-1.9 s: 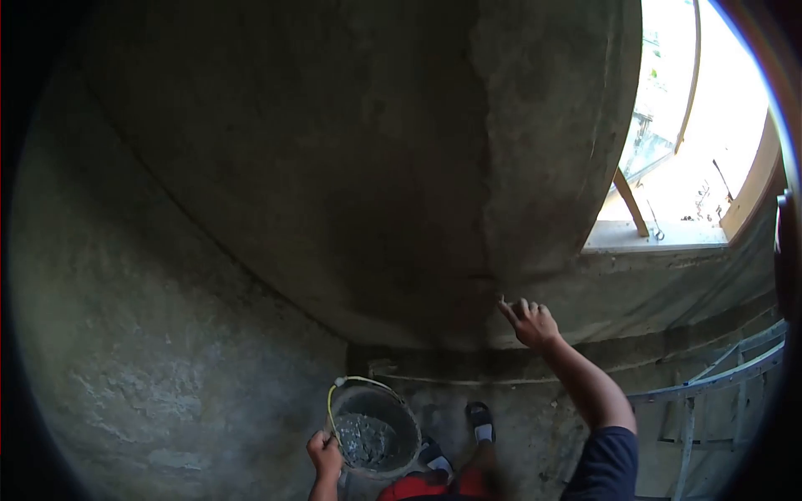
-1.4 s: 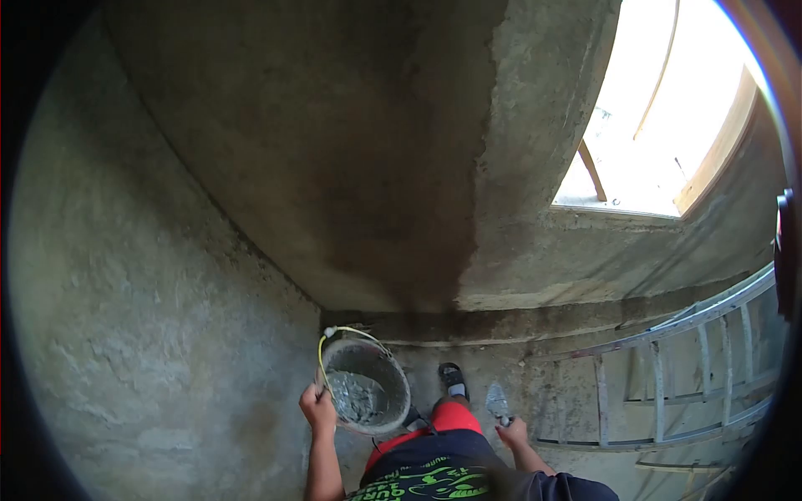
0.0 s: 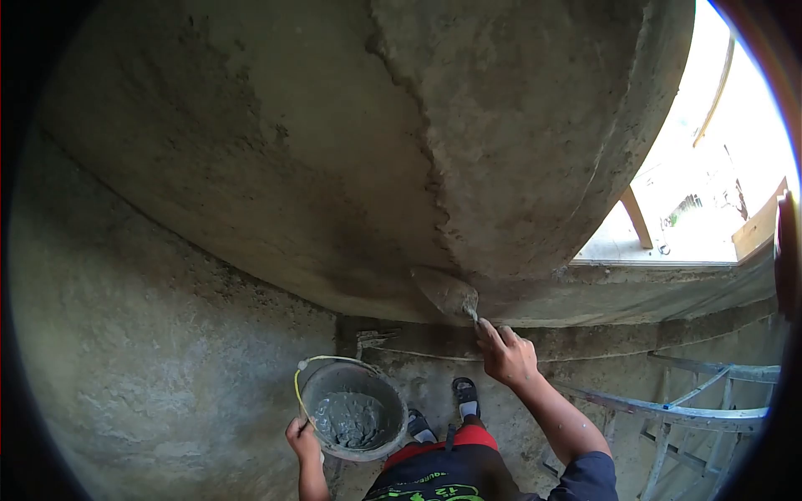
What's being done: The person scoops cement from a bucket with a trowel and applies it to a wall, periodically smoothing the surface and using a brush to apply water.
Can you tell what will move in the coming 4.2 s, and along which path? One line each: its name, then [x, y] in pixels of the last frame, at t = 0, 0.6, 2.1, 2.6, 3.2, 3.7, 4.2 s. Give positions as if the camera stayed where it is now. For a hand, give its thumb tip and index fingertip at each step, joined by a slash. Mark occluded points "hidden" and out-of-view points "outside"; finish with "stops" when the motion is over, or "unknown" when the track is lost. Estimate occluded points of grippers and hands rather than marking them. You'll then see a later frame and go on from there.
gray cement bucket with yellow handle: [353, 411] [365, 400] [299, 408] [311, 415] [335, 414] [320, 405] [321, 409]
pointed metal trowel: [456, 299] [444, 218] [387, 458] [354, 425] [359, 438] [378, 404] hidden
left hand: [312, 423]/[304, 433] [324, 411]/[315, 425] [265, 400]/[262, 415] [273, 410]/[267, 423] [313, 404]/[305, 416] [285, 418]/[286, 423] [285, 412]/[284, 418]
right hand: [486, 345]/[482, 319] [465, 282]/[466, 248] [414, 481]/[418, 468] [392, 447]/[392, 428] [383, 427]/[389, 434] [418, 411]/[410, 419] unknown

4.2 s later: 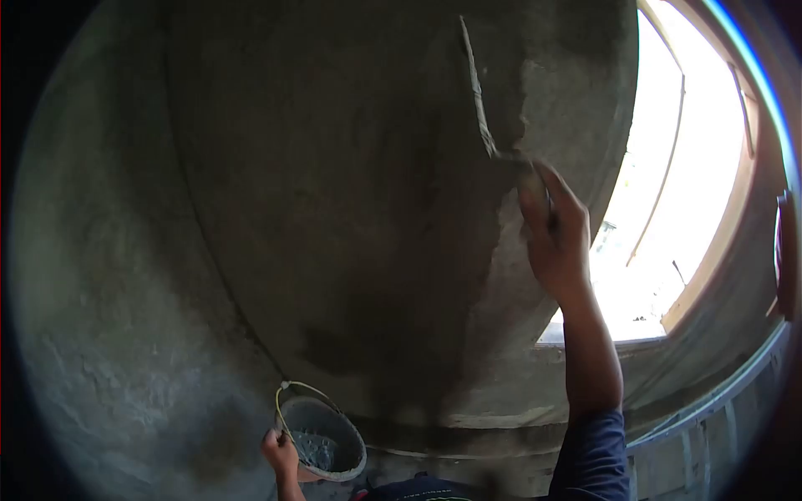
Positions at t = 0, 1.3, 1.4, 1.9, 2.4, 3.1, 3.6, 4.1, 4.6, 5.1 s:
pointed metal trowel: [482, 119] [454, 113] [486, 68] [451, 177] [440, 148] [462, 146] [503, 36] [457, 197] [440, 260] [468, 217]
left hand: [284, 437]/[281, 442] [270, 435]/[266, 437] [269, 436]/[265, 437] [270, 435]/[266, 437] [273, 437]/[270, 440] [273, 436]/[269, 438] [277, 436]/[274, 439] [286, 439]/[281, 443] [286, 445]/[281, 450] [279, 446]/[273, 451]
right hand: [527, 194]/[531, 163] [488, 183]/[490, 148] [508, 140]/[514, 105] [491, 242]/[490, 209] [481, 206]/[481, 172] [510, 209]/[495, 177] [543, 88]/[539, 60] [505, 249]/[486, 215] [484, 299]/[472, 279] [465, 270]/[473, 243]

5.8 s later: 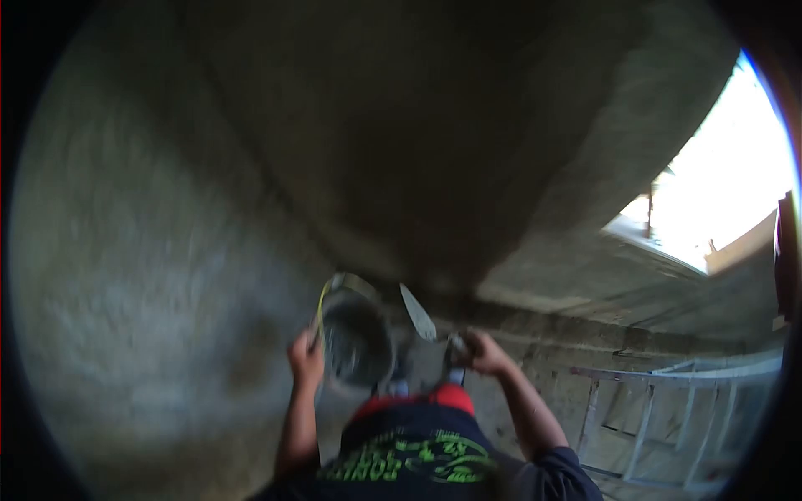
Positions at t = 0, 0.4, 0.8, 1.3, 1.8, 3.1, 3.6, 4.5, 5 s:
gray cement bucket with yellow handle: [355, 341] [365, 327] [368, 324] [374, 310] [364, 341] [368, 346] [374, 346] [406, 345] [419, 349]
pointed metal trowel: [424, 323] [379, 364] [373, 358] [497, 258] [624, 46] [611, 83] [553, 172] [504, 294] [496, 340]
left hand: [318, 337]/[317, 338] [333, 326]/[320, 341] [344, 313]/[330, 324] [333, 317]/[330, 328] [324, 339]/[323, 345] [325, 349]/[324, 353] [332, 355]/[332, 361] [362, 357]/[360, 366] [375, 357]/[370, 365]
right hand: [456, 357]/[455, 337] [434, 352]/[431, 351] [411, 353]/[403, 360] [550, 298]/[517, 302] [657, 140]/[662, 104] [643, 173]/[642, 137] [584, 231]/[580, 198] [527, 325]/[519, 305] [512, 370]/[513, 360]

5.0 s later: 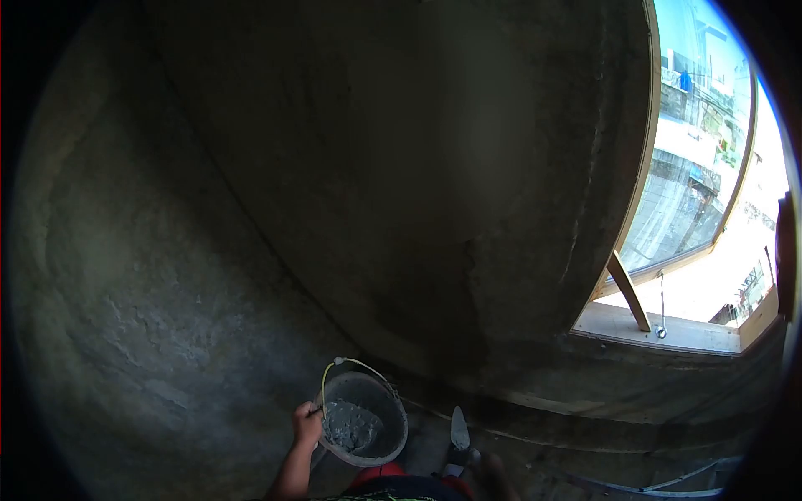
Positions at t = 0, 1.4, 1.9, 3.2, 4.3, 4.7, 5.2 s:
gray cement bucket with yellow handle: [361, 420] [306, 423] [315, 425] [325, 448] [317, 441] stops
pointed metal trowel: [460, 435] [331, 438] [322, 449] [316, 10] [318, 34] [356, 63] [398, 223]
left hand: [320, 413]/[314, 417] [289, 416]/[280, 421] [301, 411]/[288, 416] [295, 445]/[292, 447] [285, 442]/[282, 444] stops
right hand: [467, 466]/[477, 457] [356, 446]/[357, 438] [345, 450]/[345, 455] [361, 54]/[368, 50] [394, 82]/[378, 32] [442, 130]/[403, 81] [462, 277]/[437, 234]

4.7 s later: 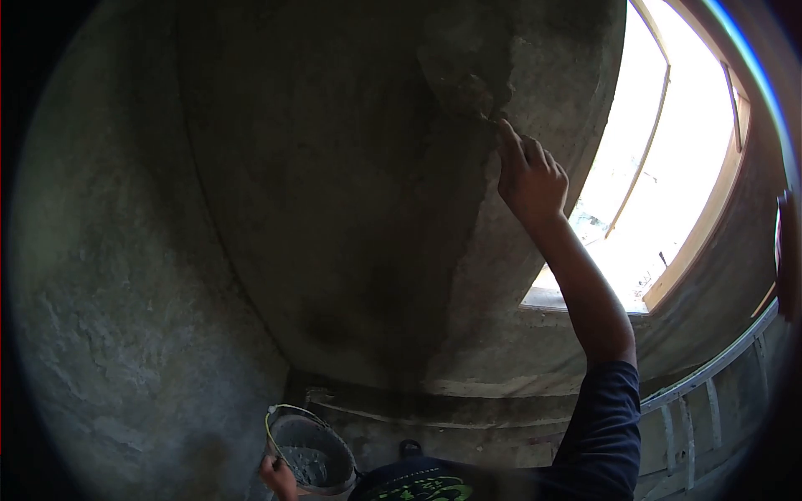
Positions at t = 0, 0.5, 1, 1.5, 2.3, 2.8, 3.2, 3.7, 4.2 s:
gray cement bucket with yellow handle: [311, 455] [312, 459] [313, 462] [315, 461] [306, 469] stops
pointed metal trowel: [466, 94] [436, 213] [438, 151] [433, 172] [424, 174] [432, 125] [419, 247] [423, 158] [442, 146]
left hand: [279, 463]/[275, 466] [279, 467]/[274, 471] [282, 472]/[278, 475] [281, 469]/[277, 473] [272, 477]/[268, 481] [276, 478]/[271, 482] stops
right hand: [509, 155]/[504, 122] [487, 251]/[475, 221] [489, 203]/[479, 170] [458, 237]/[453, 202] [456, 231]/[455, 195] [462, 190]/[455, 150] [454, 299]/[447, 265] [464, 213]/[452, 173] [466, 215]/[467, 177]

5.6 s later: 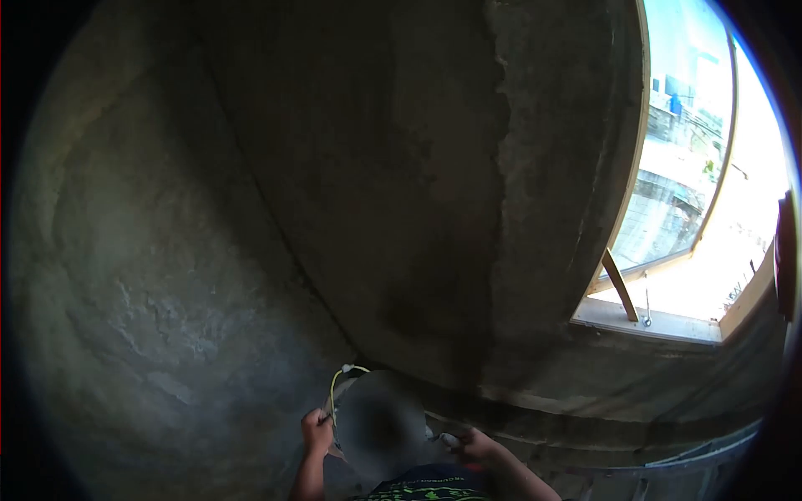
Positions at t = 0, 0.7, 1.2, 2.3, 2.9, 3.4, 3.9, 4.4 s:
gray cement bucket with yellow handle: [376, 423] [432, 400] [438, 397] [340, 416] [323, 411] [336, 411] [336, 414] [331, 421]
pointed metal trowel: [430, 436] [422, 431] [428, 423] [431, 174] [436, 200] [443, 187] [436, 268] [437, 216]
left hand: [328, 419]/[321, 423] [400, 383]/[388, 391] [414, 378]/[401, 388] [309, 409]/[305, 415] [291, 407]/[289, 411] [306, 408]/[301, 413] [303, 415]/[298, 417] [302, 417]/[298, 422]
right hand: [447, 448]/[446, 438] [455, 421]/[446, 430] [462, 419]/[450, 425] [473, 241]/[472, 205] [476, 258]/[472, 226] [491, 244]/[477, 214] [466, 318]/[462, 283] [473, 272]/[464, 242]

